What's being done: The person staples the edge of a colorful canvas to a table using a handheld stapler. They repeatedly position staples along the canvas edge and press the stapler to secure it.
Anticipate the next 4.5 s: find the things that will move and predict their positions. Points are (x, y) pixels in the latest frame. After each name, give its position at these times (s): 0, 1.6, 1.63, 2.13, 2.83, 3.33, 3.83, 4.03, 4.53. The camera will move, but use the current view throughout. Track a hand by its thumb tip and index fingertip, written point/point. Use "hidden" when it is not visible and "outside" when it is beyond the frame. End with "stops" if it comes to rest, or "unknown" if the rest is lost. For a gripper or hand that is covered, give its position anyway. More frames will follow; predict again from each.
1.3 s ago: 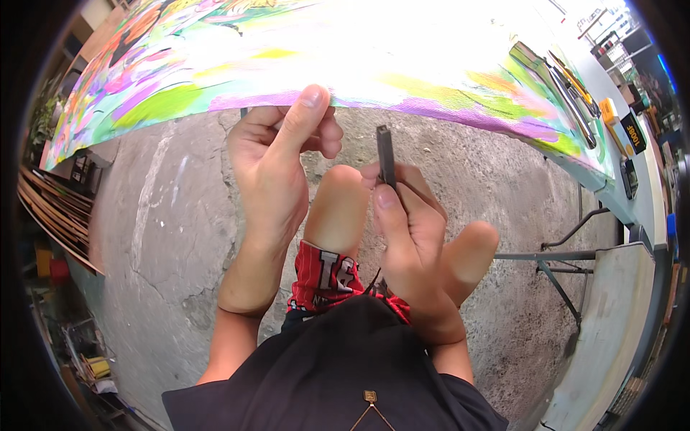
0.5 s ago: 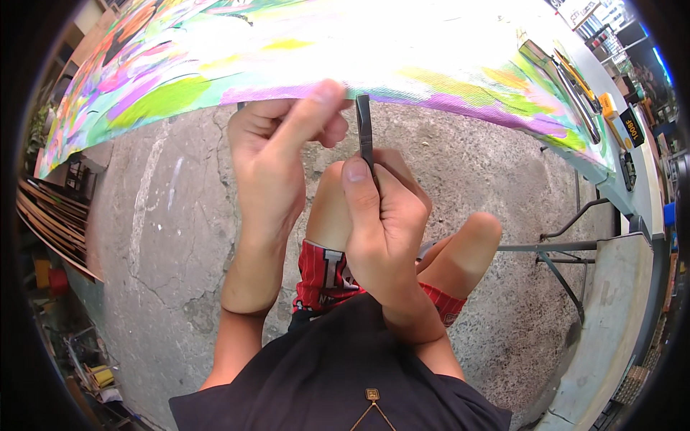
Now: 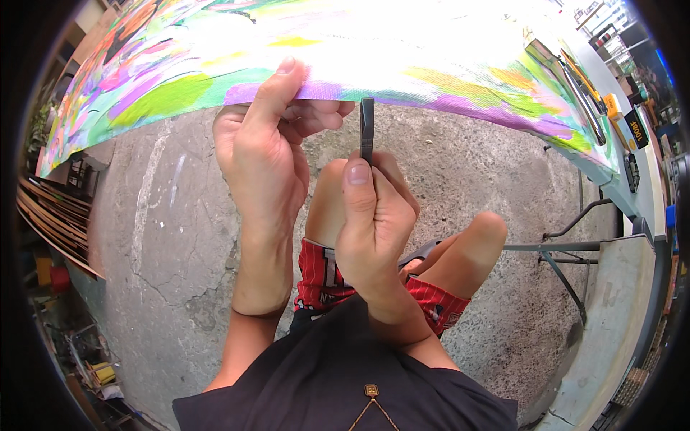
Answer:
black metal pliers: (367, 138) (369, 150) (368, 149) (357, 128) (365, 130) (370, 133) (363, 128) (373, 128) (368, 121)
chrome and yellow staple gun: (569, 84) (569, 84) (569, 84) (569, 84) (569, 84) (569, 84) (561, 69) (620, 77) (450, 232)
left hand: (284, 62)/(312, 68) outside outside (311, 193)/(282, 118) (385, 118)/(383, 121) (397, 113)/(392, 102) (387, 112)/(386, 87) (399, 111)/(400, 90) (394, 106)/(401, 99)
right hand: (340, 166)/(336, 183) (335, 179)/(334, 189) (336, 176)/(335, 184) (340, 141)/(339, 130) (340, 146)/(337, 130) (538, 187)/(556, 172) (559, 76)/(574, 63) (594, 112)/(621, 90) (382, 254)/(416, 214)

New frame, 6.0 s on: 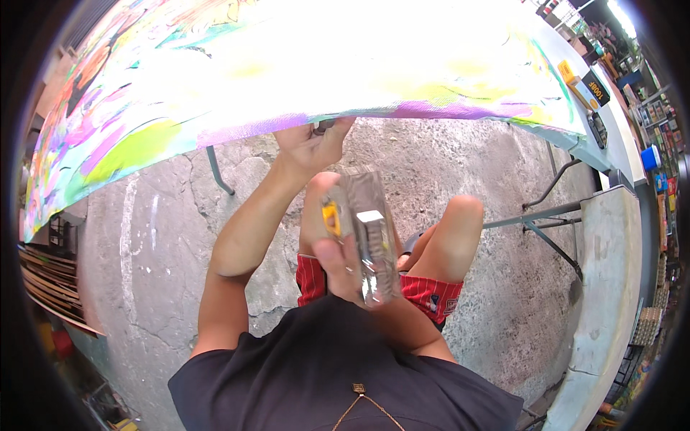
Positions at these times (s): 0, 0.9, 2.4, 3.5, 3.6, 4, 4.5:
black metal pliers: (322, 127) (400, 189) (409, 154) (411, 146) (410, 149) (412, 156) (397, 150)
chrome and yellow staple gun: (361, 235) (559, 66) (528, 63) stops
left hand: (352, 108)/(342, 88) (425, 201)/(426, 194) (375, 133)/(398, 105) (400, 5)/outside (400, 5)/outside (408, 7)/outside (384, 4)/outside
right hand: (314, 235)/(338, 211) (541, 94)/(565, 75) (406, 181)/(386, 179) (413, 174)/(385, 199) (404, 180)/(382, 199) (402, 185)/(380, 192) (389, 163)/(373, 156)

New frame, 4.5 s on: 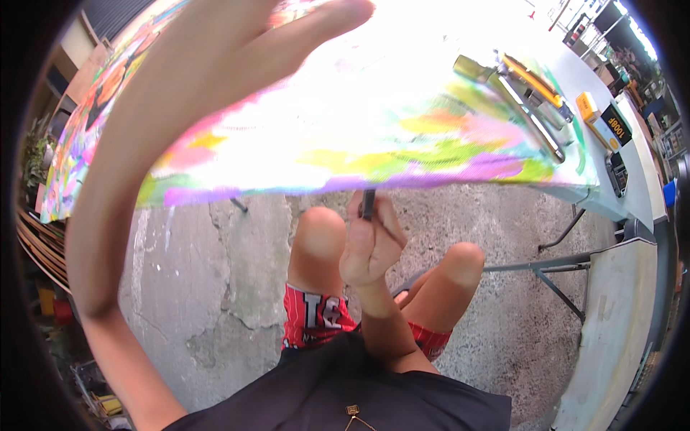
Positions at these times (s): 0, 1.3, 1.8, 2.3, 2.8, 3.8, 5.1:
black metal pliers: (368, 205) (362, 209) (363, 197) (367, 193) (355, 185) hidden (325, 207)
chrome and yellow staple gun: (517, 95) (517, 95) (497, 78) (575, 280) (388, 256) (376, 259) (403, 256)
left hand: (331, 52)/(319, 6) (375, 193)/(374, 189) (377, 173)/(380, 162) (390, 175)/(397, 157) (383, 179)/(387, 155) (373, 175)/(377, 152) (349, 196)/(346, 202)
right hand: (355, 220)/(346, 208) (444, 274)/(446, 267) (509, 93)/(518, 56) (515, 279)/(562, 260) (328, 285)/(366, 244) (345, 257)/(359, 242) (393, 258)/(396, 258)

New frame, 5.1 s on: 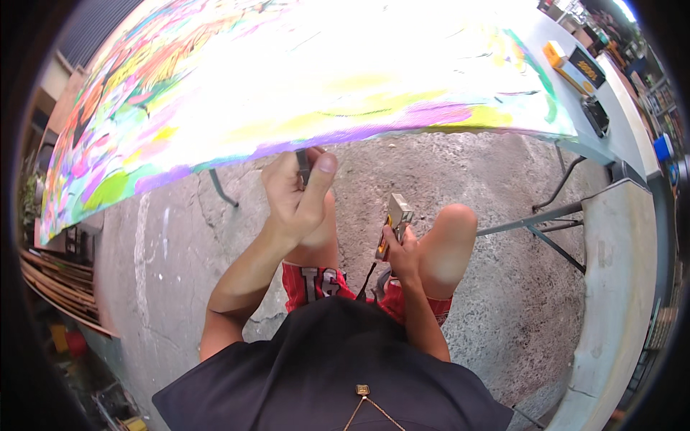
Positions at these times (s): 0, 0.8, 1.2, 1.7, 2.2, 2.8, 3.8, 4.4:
black metal pliers: (304, 169) (349, 169) (352, 168) (356, 167) (355, 171) (355, 178) hidden hidden
chrome and yellow staple gun: (395, 224) (384, 234) (384, 233) (387, 228) (389, 231) (427, 221) (383, 249) (391, 252)
left hand: (325, 155)/(324, 163) (363, 212)/(361, 188) (366, 212)/(369, 183) (369, 211)/(371, 182) (370, 200)/(356, 190) (368, 184)/(372, 158) (368, 180)/(381, 158) (367, 182)/(382, 158)
right hand: (384, 226)/(387, 227) (371, 231)/(374, 236) (371, 231)/(374, 235) (371, 232)/(374, 238) (373, 231)/(376, 236) (388, 243)/(400, 229) (342, 257)/(351, 227) (331, 254)/(346, 225)

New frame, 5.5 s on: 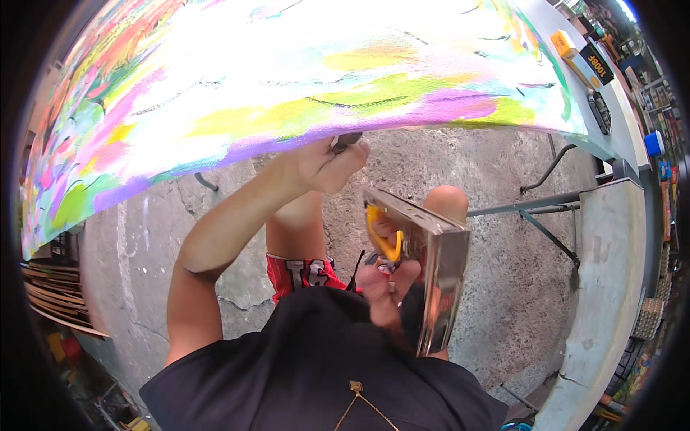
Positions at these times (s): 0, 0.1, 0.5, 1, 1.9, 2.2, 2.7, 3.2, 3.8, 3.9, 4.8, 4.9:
black metal pliers: (345, 142) (343, 142) (360, 152) (360, 151) (366, 161) (364, 156) (363, 154) (355, 146) (359, 144) (358, 146) hidden hidden
chrome and yellow staple gun: (420, 259) (413, 228) (383, 214) (378, 215) (382, 222) (381, 216) (382, 216) (418, 223) (394, 234) (389, 243) (396, 238) (395, 239)
left hand: (356, 153)/(367, 118) (353, 166)/(357, 133) (381, 198)/(381, 159) (378, 202)/(389, 155) (384, 211)/(389, 177) (383, 211)/(394, 166) (382, 207)/(383, 186) (363, 175)/(355, 164) (363, 145)/(374, 129) (363, 146)/(375, 131) (374, 129)/(396, 134) (377, 131)/(398, 136)
right hand: (356, 256)/(384, 229) (375, 238)/(394, 226) (368, 225)/(372, 227) (365, 229)/(369, 225) (366, 235)/(371, 232) (366, 230)/(371, 230) (366, 232)/(371, 230) (392, 240)/(398, 228) (350, 266)/(365, 222) (345, 264)/(360, 224) (343, 251)/(367, 215) (342, 252)/(367, 214)

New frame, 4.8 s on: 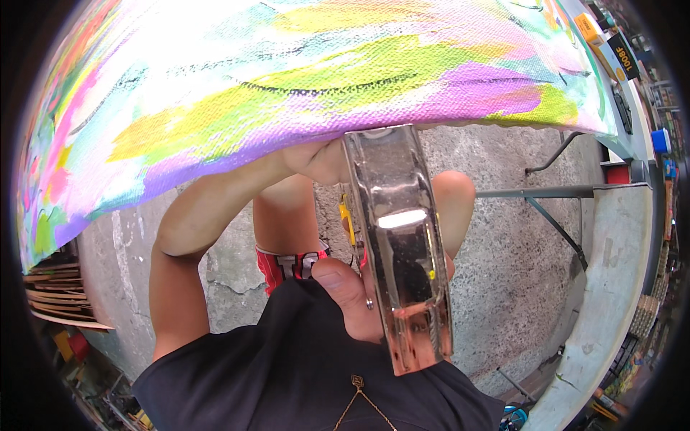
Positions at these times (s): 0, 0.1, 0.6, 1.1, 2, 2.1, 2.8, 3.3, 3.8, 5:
black metal pliers: hidden hidden hidden (349, 119) (295, 137) (300, 142) (306, 136) (306, 128) hidden (312, 112)
chrome and yellow staple gun: (396, 246) (395, 247) (394, 232) (389, 197) (371, 207) (371, 208) (379, 206) (387, 243) (352, 233) (358, 219)
left hand: (371, 106)/(398, 114) (375, 109)/(400, 116) (370, 104)/(395, 82) (356, 150)/(364, 107) (314, 192)/(333, 125) (316, 196)/(339, 132) (319, 168)/(317, 165) (322, 136)/(318, 121) (333, 113)/(347, 91) (329, 114)/(335, 95)
right hand: (333, 259)/(361, 218) (331, 261)/(361, 217) (325, 225)/(348, 192) (367, 220)/(378, 215) (356, 220)/(366, 224) (357, 221)/(366, 225) (362, 222)/(369, 224) (328, 275)/(356, 239) (290, 278)/(315, 222) (286, 225)/(314, 213)

